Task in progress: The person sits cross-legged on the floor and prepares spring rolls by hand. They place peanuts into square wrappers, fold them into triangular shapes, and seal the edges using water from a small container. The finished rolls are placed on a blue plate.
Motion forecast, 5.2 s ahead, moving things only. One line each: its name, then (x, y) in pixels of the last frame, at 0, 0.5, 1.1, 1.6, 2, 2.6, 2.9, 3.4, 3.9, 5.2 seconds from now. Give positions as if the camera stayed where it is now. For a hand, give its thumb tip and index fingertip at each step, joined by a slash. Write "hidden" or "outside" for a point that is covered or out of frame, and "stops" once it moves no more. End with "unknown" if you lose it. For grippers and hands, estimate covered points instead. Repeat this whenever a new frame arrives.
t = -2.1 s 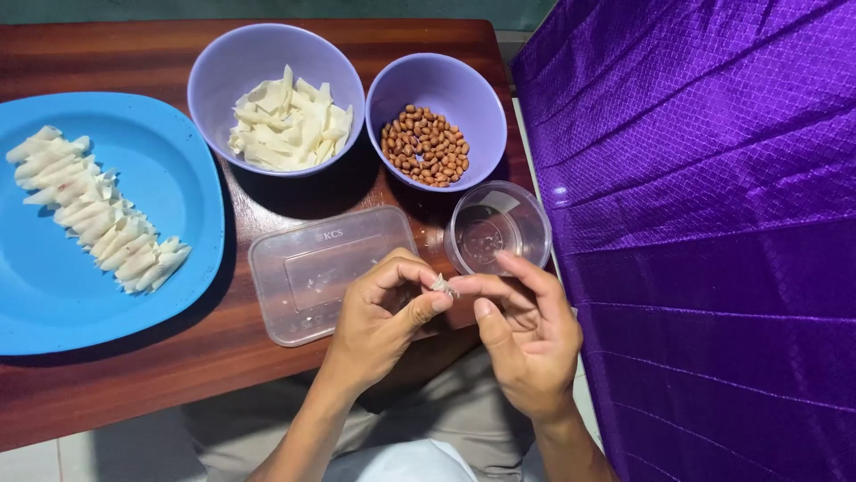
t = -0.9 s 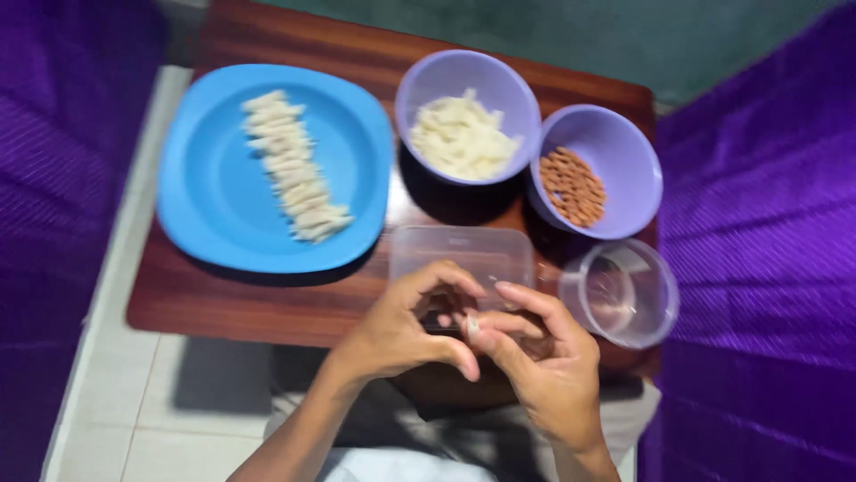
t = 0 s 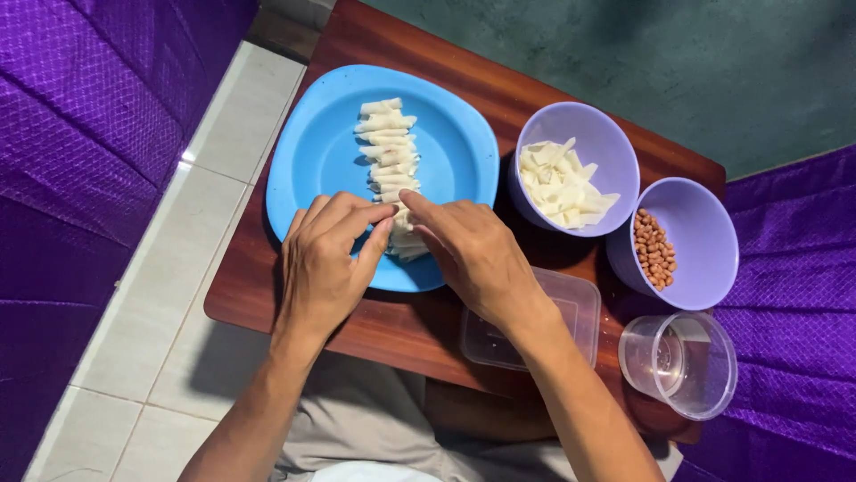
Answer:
white wrapper piece: hidden hidden (569, 179) (599, 170) (608, 145) (594, 148) (596, 148) (606, 145) (598, 144) (613, 190)
left hand: (389, 220)/(393, 211) (491, 194)/(504, 180) (587, 156)/(595, 141) (589, 173)/(580, 171) (591, 168)/(579, 167) (578, 178)/(567, 176) (586, 177)/(571, 176) (590, 161)/(579, 167) (584, 159)/(573, 165) (611, 177)/(597, 180)
right hand: (417, 227)/(399, 198) (632, 173)/(619, 157) (583, 188)/(580, 159) (609, 170)/(617, 141) (607, 169)/(642, 126) (597, 170)/(644, 122) (612, 168)/(657, 126) (615, 167)/(659, 126) (608, 163)/(657, 122) (628, 184)/(644, 150)

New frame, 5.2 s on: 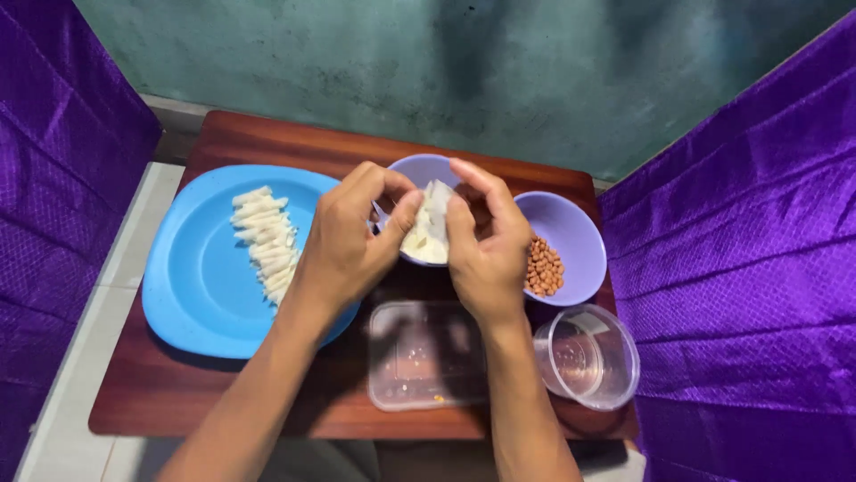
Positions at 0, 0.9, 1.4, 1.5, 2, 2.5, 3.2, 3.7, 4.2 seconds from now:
white wrapper piece: (439, 205) (442, 481) (466, 469) (466, 468) (469, 453) (476, 440) (474, 453) (456, 386) (453, 335)
left hand: (419, 196)/(412, 201) outside/(448, 476) outside/(468, 464) outside/(469, 465) outside/(472, 456) outside/(478, 442) outside/(477, 451) (471, 425)/(456, 368) (450, 334)/(451, 301)
right hand: (450, 196)/(451, 163) (442, 467)/(455, 443) (469, 458)/(484, 435) (470, 456)/(485, 435) (474, 443)/(487, 423) (481, 432)/(495, 412) (482, 445)/(493, 425) (458, 388)/(485, 365) (467, 326)/(489, 302)

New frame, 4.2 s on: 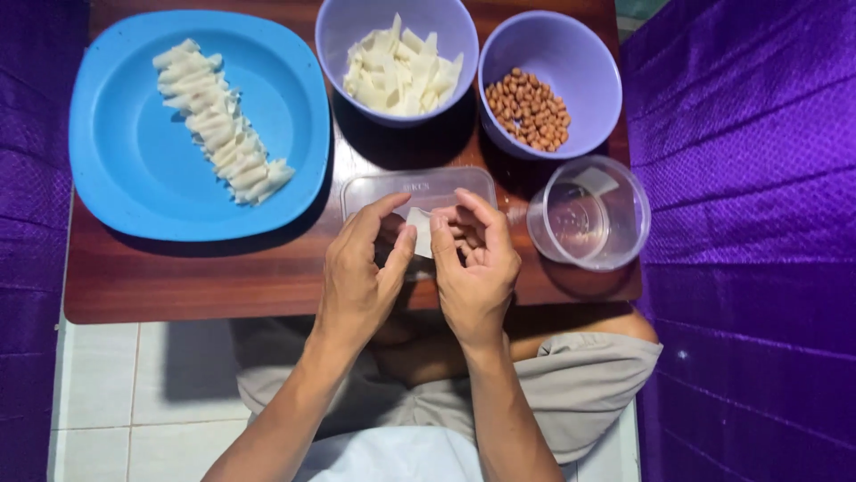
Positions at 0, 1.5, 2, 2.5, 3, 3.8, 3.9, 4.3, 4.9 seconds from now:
white wrapper piece: (420, 232) (421, 204) (424, 233) (424, 233) (424, 233) (424, 233) (424, 233) (417, 226) (419, 221)
left hand: (412, 230)/(410, 191) (411, 214)/(413, 200) (426, 76)/(428, 58) (484, 165)/(505, 126) (484, 152)/(498, 132) (494, 144)/(509, 128) (491, 139)/(505, 120) (388, 226)/(423, 200) (404, 215)/(412, 196)
right hand: (434, 220)/(459, 191) (447, 205)/(466, 173) (541, 186)/(539, 144) (530, 151)/(525, 106) (563, 110)/(551, 100) (521, 134)/(528, 138) (543, 118)/(550, 128) (459, 266)/(457, 251) (430, 242)/(428, 236)

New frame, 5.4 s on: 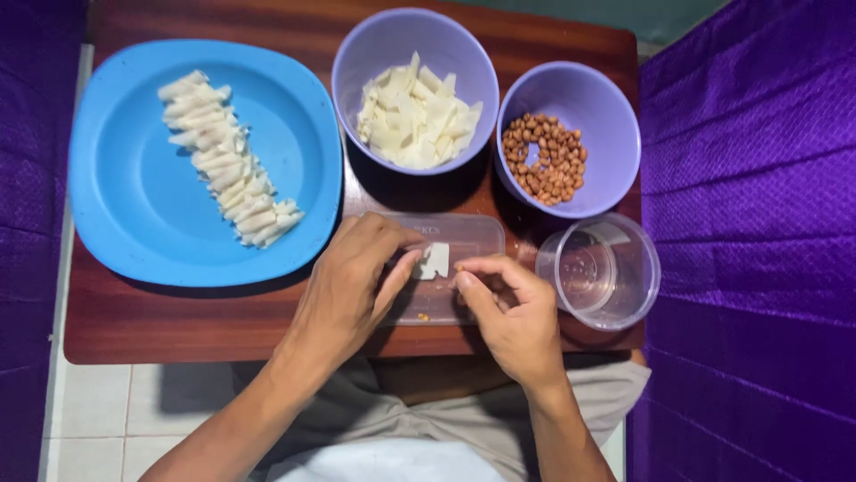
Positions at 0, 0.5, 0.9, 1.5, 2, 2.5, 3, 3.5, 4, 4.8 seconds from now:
white wrapper piece: (433, 261) (412, 279) (412, 279) (412, 279) (412, 279) (409, 275) (406, 271) (401, 294) (415, 286) (418, 292)
white wrapper piece: hidden hidden hidden hidden (444, 215) (423, 268) (446, 263) (426, 271) (427, 274) (450, 265)
pinch of brown peanuts: (459, 266) (472, 233) hidden hidden hidden hidden hidden hidden hidden hidden
left hand: (420, 254)/(423, 243) (358, 100)/(366, 102) (408, 98)/(404, 104) (408, 100)/(400, 105) (407, 226)/(408, 230) (417, 265)/(424, 264) (393, 264)/(389, 262) (387, 274)/(397, 273) (409, 271)/(422, 251) (406, 295)/(404, 286)
right hand: (462, 280)/(456, 271) (495, 202)/(460, 222) (478, 200)/(451, 214) (484, 215)/(458, 226) (443, 234)/(449, 195) (445, 273)/(435, 274) (447, 272)/(444, 278) (441, 280)/(433, 267) (442, 280)/(434, 281) (469, 258)/(461, 262)

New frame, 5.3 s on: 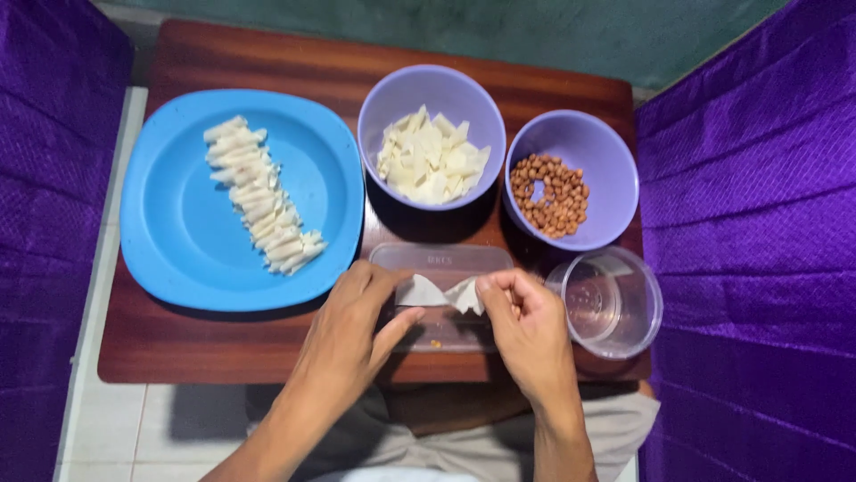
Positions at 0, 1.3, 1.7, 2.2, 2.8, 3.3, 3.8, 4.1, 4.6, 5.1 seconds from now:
white wrapper piece: (423, 292) (405, 283) (405, 283) (405, 283) (405, 283) (405, 283) (405, 283) (405, 283) (412, 290) (413, 295)
white wrapper piece: hidden hidden (416, 141) (416, 153) (427, 150) (434, 148) (444, 193) (440, 276) (423, 284) (418, 291)
left hand: (416, 314)/(410, 278) (374, 130)/(364, 97) (405, 135)/(410, 135) (401, 139)/(405, 143) (381, 142)/(383, 108) (382, 142)/(386, 111) (398, 146)/(403, 114) (420, 257)/(430, 234) (404, 325)/(412, 303) (407, 321)/(415, 298)
right hand: (483, 290)/(478, 302) (424, 123)/(419, 117) (429, 129)/(421, 129) (442, 146)/(428, 150) (436, 145)/(430, 145) (426, 156)/(431, 156) (467, 194)/(461, 209) (464, 289)/(458, 290) (441, 301)/(443, 294) (438, 307)/(445, 304)

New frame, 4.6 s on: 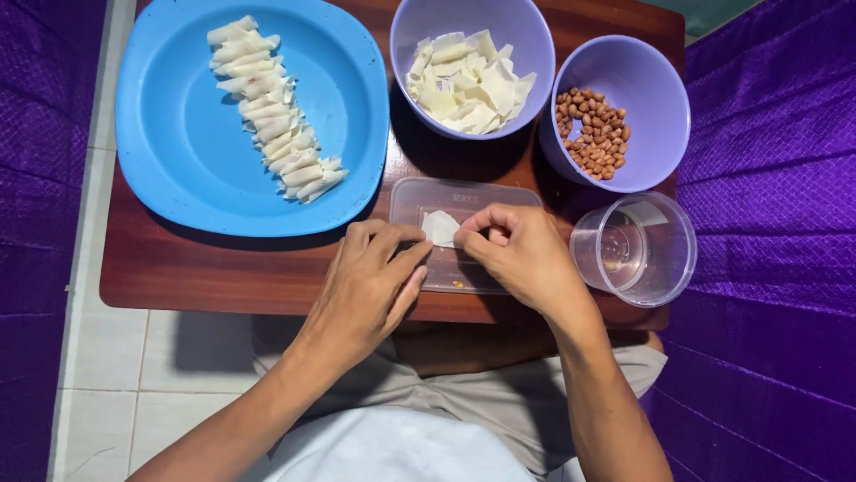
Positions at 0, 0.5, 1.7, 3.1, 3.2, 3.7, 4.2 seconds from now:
right hand: (462, 246)/(463, 240) (458, 252)/(465, 250) (440, 261)/(437, 248) (495, 242)/(487, 229) (502, 250)/(487, 232) (513, 239)/(496, 223) (485, 246)/(476, 239)

